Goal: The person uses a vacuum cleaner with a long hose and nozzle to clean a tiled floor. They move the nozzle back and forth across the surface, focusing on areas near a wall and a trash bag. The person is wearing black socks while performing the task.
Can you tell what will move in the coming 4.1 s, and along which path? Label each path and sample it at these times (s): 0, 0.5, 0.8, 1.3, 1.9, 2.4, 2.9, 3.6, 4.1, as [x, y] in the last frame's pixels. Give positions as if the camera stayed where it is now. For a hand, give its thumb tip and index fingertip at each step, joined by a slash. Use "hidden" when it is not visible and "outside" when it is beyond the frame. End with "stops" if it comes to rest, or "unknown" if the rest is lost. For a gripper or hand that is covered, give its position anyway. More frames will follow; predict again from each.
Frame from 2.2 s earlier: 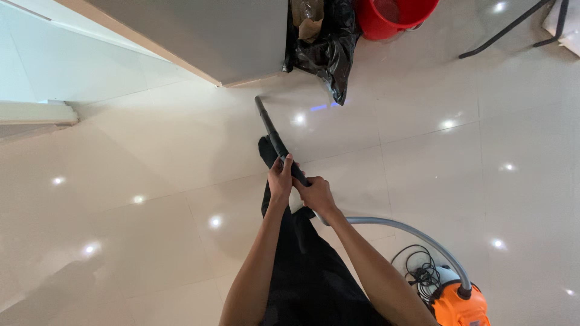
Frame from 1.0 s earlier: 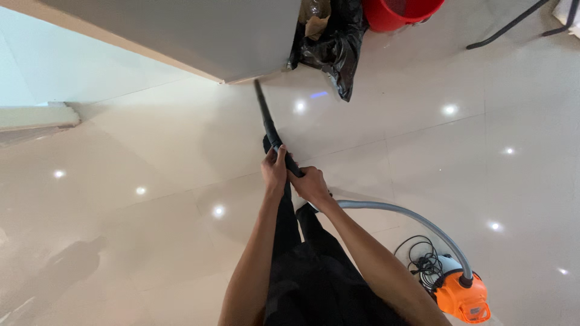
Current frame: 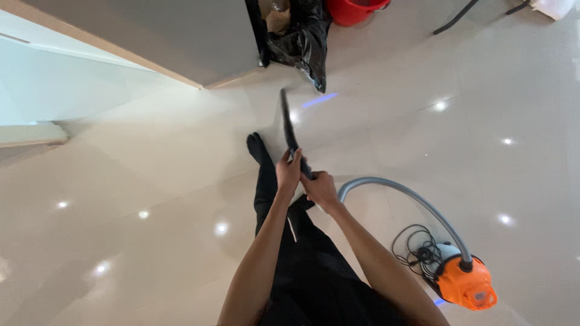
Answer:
black vacuum wand with grey hose: [291, 136] [292, 153] [342, 141] [315, 146] [361, 115] [399, 99] [348, 132] [423, 111] [363, 124]
left hand: [299, 151]/[296, 151] [307, 163]/[296, 161] [353, 155]/[348, 156] [327, 160]/[322, 161] [379, 133]/[364, 132] [413, 118]/[396, 115] [361, 142]/[348, 143] [429, 126]/[418, 124] [375, 141]/[368, 139]
right hand: [297, 172]/[305, 191] [308, 182]/[316, 202] [348, 174]/[353, 195] [327, 181]/[335, 198] [379, 149]/[381, 170] [410, 134]/[414, 156] [367, 159]/[378, 176] [427, 141]/[427, 163] [378, 161]/[389, 180]

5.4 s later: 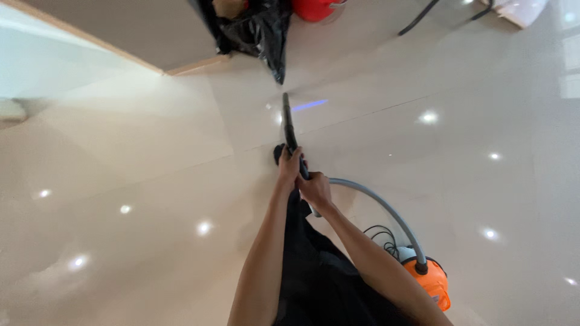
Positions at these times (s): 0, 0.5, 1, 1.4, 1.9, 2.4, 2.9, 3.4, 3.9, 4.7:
black vacuum wand with grey hose: [290, 136] [244, 157] [343, 127] [309, 137] [239, 163] [309, 150] [341, 136] [262, 157] [272, 156] [324, 152]
left hand: [300, 148]/[298, 149] [258, 163]/[257, 166] [355, 143]/[349, 141] [318, 151]/[316, 151] [252, 168]/[250, 168] [324, 164]/[308, 157] [349, 150]/[347, 148] [277, 170]/[272, 168] [288, 165]/[282, 160] [332, 165]/[328, 160]
right hand: [294, 171]/[300, 190] [259, 187]/[273, 204] [349, 163]/[348, 184] [311, 173]/[319, 192] [257, 193]/[268, 206] [323, 184]/[326, 201] [341, 172]/[341, 192] [278, 192]/[286, 210] [288, 188]/[296, 205] [324, 186]/[327, 203]

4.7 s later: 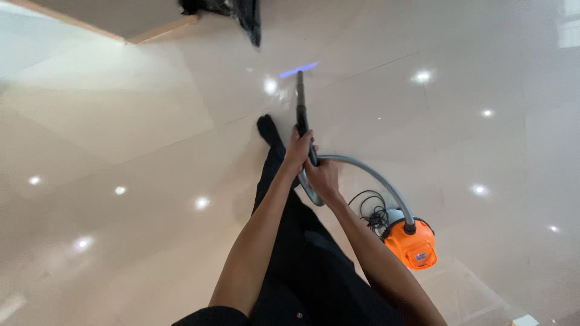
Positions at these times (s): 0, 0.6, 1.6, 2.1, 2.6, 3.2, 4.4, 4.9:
black vacuum wand with grey hose: [302, 118] [219, 150] [318, 134] [225, 177] [238, 176] [335, 133] [245, 174] [336, 137]
left hand: [312, 131]/[308, 127] [238, 156]/[231, 155] [325, 147]/[319, 139] [238, 185]/[235, 181] [254, 184]/[248, 178] [345, 146]/[338, 136] [264, 186]/[249, 176] [349, 155]/[327, 140]
right hand: [303, 154]/[307, 172] [234, 177]/[246, 198] [317, 172]/[316, 187] [231, 212]/[243, 231] [248, 212]/[258, 230] [335, 168]/[334, 188] [261, 211]/[268, 228] [344, 176]/[342, 195]

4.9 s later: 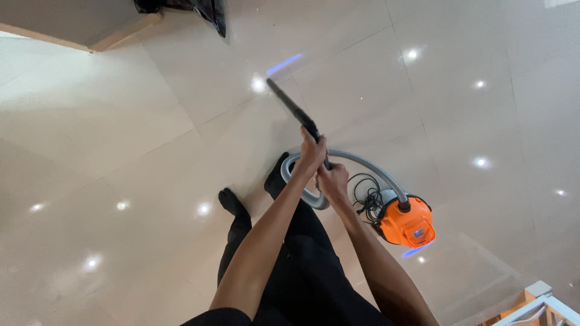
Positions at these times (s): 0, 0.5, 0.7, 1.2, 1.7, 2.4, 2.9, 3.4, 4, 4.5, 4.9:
black vacuum wand with grey hose: [304, 120] [300, 129] [271, 147] [201, 207] [208, 227] [256, 237] [229, 215] [236, 182] [307, 149] [227, 193] [249, 176]
left hand: [322, 137]/[299, 126] [311, 145]/[299, 133] [286, 159]/[276, 149] [221, 207]/[215, 202] [224, 220]/[219, 215] [263, 232]/[252, 224] [242, 213]/[237, 208] [255, 187]/[236, 182] [317, 160]/[309, 150] [243, 198]/[233, 191] [267, 183]/[247, 176]
right hand: [317, 159]/[317, 178] [303, 167]/[306, 189] [279, 183]/[286, 203] [219, 239]/[235, 251] [231, 272]/[244, 263] [287, 278]/[289, 268] [261, 260]/[265, 262] [263, 224]/[269, 232] [311, 200]/[316, 209] [253, 238]/[263, 242] [274, 218]/[281, 225]

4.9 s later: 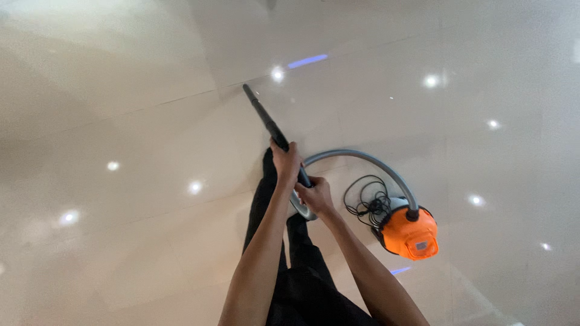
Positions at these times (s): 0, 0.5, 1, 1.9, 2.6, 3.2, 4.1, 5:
black vacuum wand with grey hose: [276, 134] [358, 111] [306, 120] [253, 138] [355, 117] [264, 149] [310, 147] [320, 137]
left hand: [293, 146]/[272, 135] [369, 124]/[354, 111] [317, 133]/[305, 121] [269, 145]/[252, 136] [362, 131]/[351, 117] [277, 158]/[267, 147] [324, 160]/[303, 144] [331, 148]/[315, 134]
right hand: [293, 183]/[298, 193] [352, 162]/[353, 175] [311, 174]/[316, 185] [270, 184]/[276, 196] [341, 166]/[341, 177] [273, 199]/[279, 210] [316, 199]/[318, 209] [320, 187]/[323, 199]

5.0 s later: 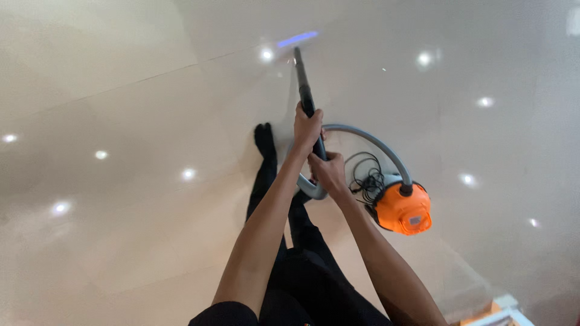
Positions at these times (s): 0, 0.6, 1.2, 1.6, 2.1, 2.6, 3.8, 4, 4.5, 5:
black vacuum wand with grey hose: [307, 102] [236, 143] [347, 123] [286, 133] [242, 153] [334, 130] [251, 148] [284, 140] [348, 130] [283, 144]
left hand: [320, 114]/[303, 101] [254, 149]/[238, 139] [355, 134]/[343, 119] [299, 144]/[285, 132] [259, 158]/[239, 149] [349, 140]/[331, 125] [269, 157]/[250, 145] [301, 150]/[276, 138] [358, 145]/[342, 127] [296, 155]/[280, 141]
right hand: [309, 155]/[312, 168] [258, 190]/[263, 199] [336, 173]/[337, 183] [293, 187]/[298, 198] [265, 202]/[270, 210] [337, 181]/[337, 191] [273, 200]/[276, 206] [301, 191]/[303, 200] [340, 184]/[341, 194] [289, 197]/[295, 210]

